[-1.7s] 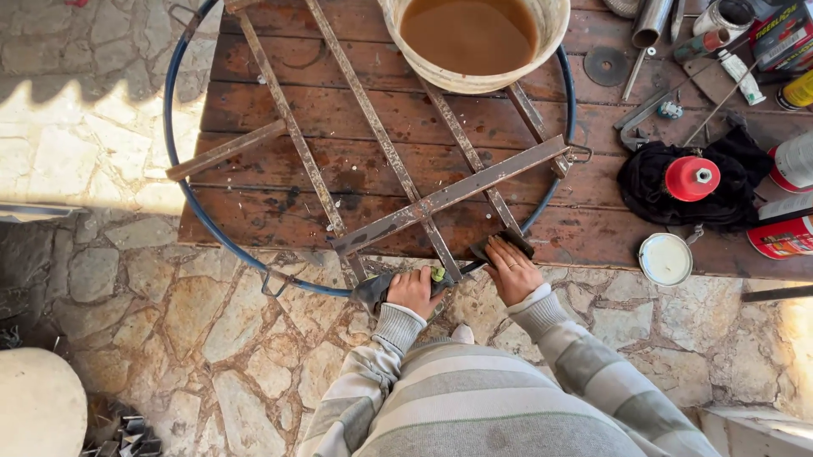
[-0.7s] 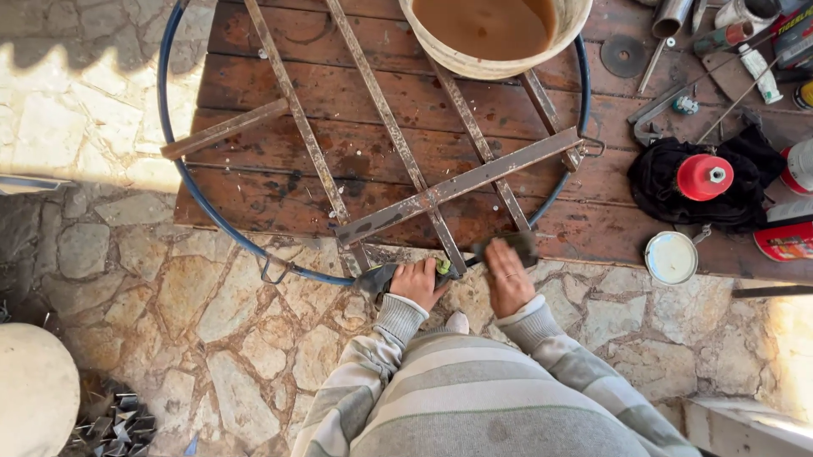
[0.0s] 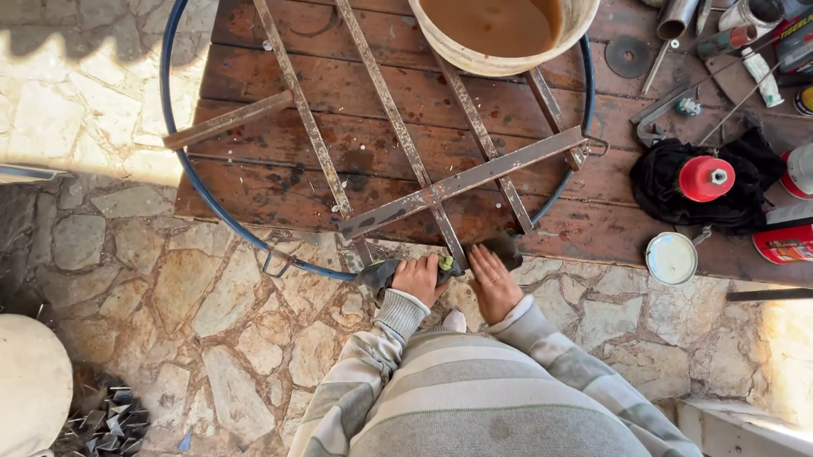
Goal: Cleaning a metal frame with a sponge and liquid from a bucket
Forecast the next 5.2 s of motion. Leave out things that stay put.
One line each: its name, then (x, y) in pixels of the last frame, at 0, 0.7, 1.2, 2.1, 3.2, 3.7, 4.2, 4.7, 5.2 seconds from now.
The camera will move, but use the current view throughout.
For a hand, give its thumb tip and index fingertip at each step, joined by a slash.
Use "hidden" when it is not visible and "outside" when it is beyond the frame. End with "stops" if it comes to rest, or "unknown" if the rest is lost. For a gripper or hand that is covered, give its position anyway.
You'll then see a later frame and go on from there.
right hand: (465, 278)/(467, 254) (475, 276)/(475, 253) (470, 281)/(468, 255) (474, 286)/(470, 259) (478, 286)/(475, 258) (470, 277)/(467, 249) (475, 269)/(474, 243) (479, 281)/(477, 254) (476, 269)/(477, 239)

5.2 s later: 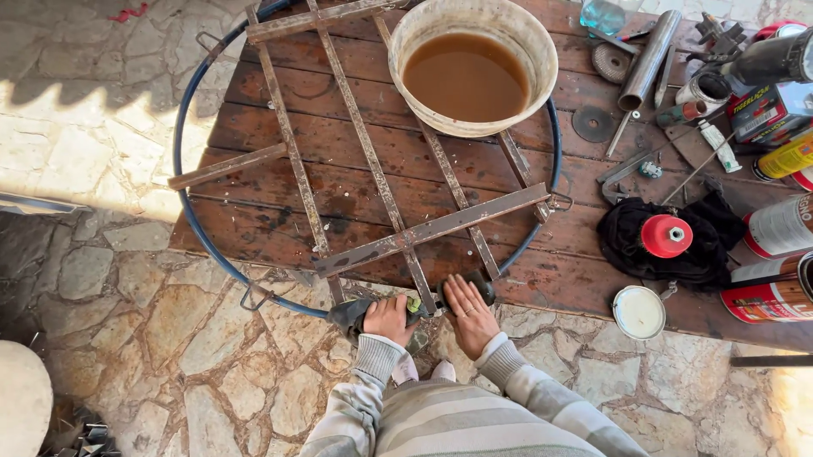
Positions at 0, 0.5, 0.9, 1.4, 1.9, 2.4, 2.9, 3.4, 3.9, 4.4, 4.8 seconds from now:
black abrasive sponge pad: (469, 289) (471, 300) (472, 292) (465, 303) (471, 290) (463, 303) (476, 291) (465, 302) (470, 293) (464, 301) (465, 309)
right hand: (441, 312)/(442, 283) (451, 322)/(449, 294) (449, 306)/(447, 281) (437, 323)/(434, 298) (446, 306)/(440, 283) (440, 320)/(432, 298) (454, 302)/(447, 280) (446, 323)/(439, 298) (445, 304)/(439, 281) (446, 320)/(440, 296) (453, 328)/(444, 305)

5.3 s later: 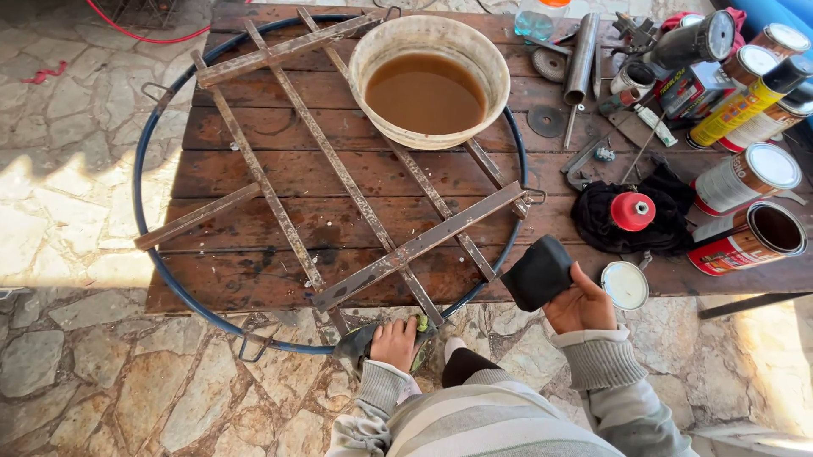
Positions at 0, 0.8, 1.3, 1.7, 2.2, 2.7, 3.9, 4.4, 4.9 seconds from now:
black abrasive sponge pad: (539, 273) (514, 122) (423, 103) (410, 118) (456, 32) (468, 78) (534, 202) (476, 279) (456, 299)
dark gray rag with lime-green trim: (379, 341) (423, 309) (423, 308) (425, 311) (428, 312) (435, 310) (351, 319) (364, 323) (366, 323)
left hand: (420, 341)/(413, 318) (461, 310)/(456, 286) (465, 307)/(454, 280) (462, 312)/(460, 285) (475, 321)/(467, 295) (471, 313)/(473, 283) (379, 313)/(372, 291) (395, 327)/(387, 298) (400, 334)/(392, 302)
right hand: (574, 265)/(551, 250) (540, 103)/(515, 99) (416, 114)/(414, 108) (402, 117)/(417, 133) outside/(455, 17) (492, 58)/(473, 61) (556, 197)/(545, 198) (470, 293)/(463, 269) (438, 370)/(444, 298)

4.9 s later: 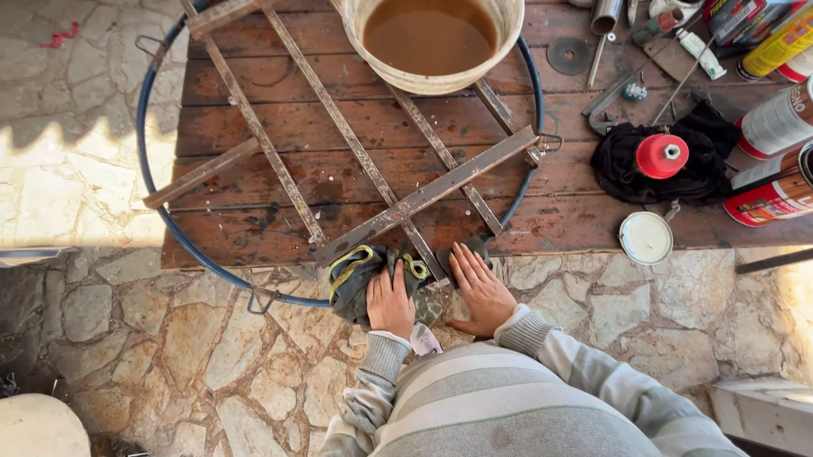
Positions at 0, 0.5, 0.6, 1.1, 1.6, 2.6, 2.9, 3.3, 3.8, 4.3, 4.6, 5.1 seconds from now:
black abrasive sponge pad: (464, 258) (462, 246) (466, 256) (494, 261) (510, 259) (477, 250) (475, 257) (468, 268) (475, 257) (478, 253) (467, 269) (468, 251)
right hand: (446, 327)/(451, 256) (449, 298)/(456, 234) (458, 311)/(461, 246) (491, 267)/(494, 247) (506, 261)/(517, 244) (479, 265)/(456, 245) (487, 290)/(464, 253) (483, 301)/(458, 265) (496, 289)/(467, 253) (492, 287)/(468, 246) (469, 304)/(455, 263) (471, 292)/(461, 247)

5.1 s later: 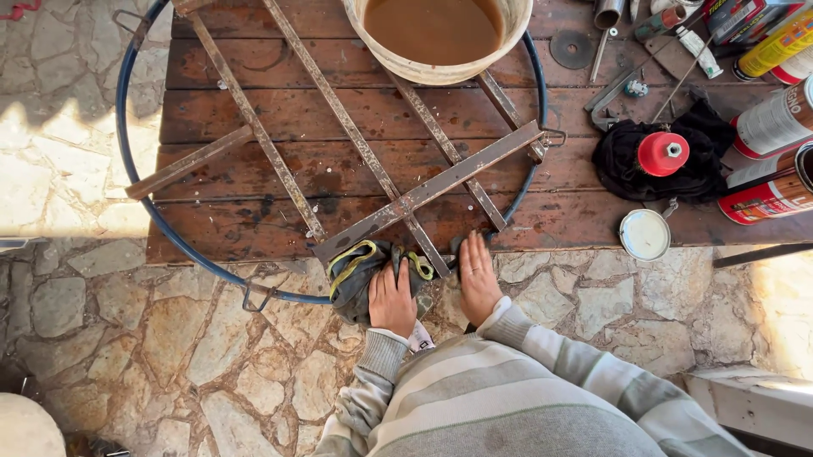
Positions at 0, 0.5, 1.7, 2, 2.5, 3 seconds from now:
right hand: (472, 287)/(463, 241) (482, 275)/(464, 245) (468, 281)/(452, 260) (469, 281)/(450, 260) (459, 288)/(450, 261) (451, 285)/(444, 254)

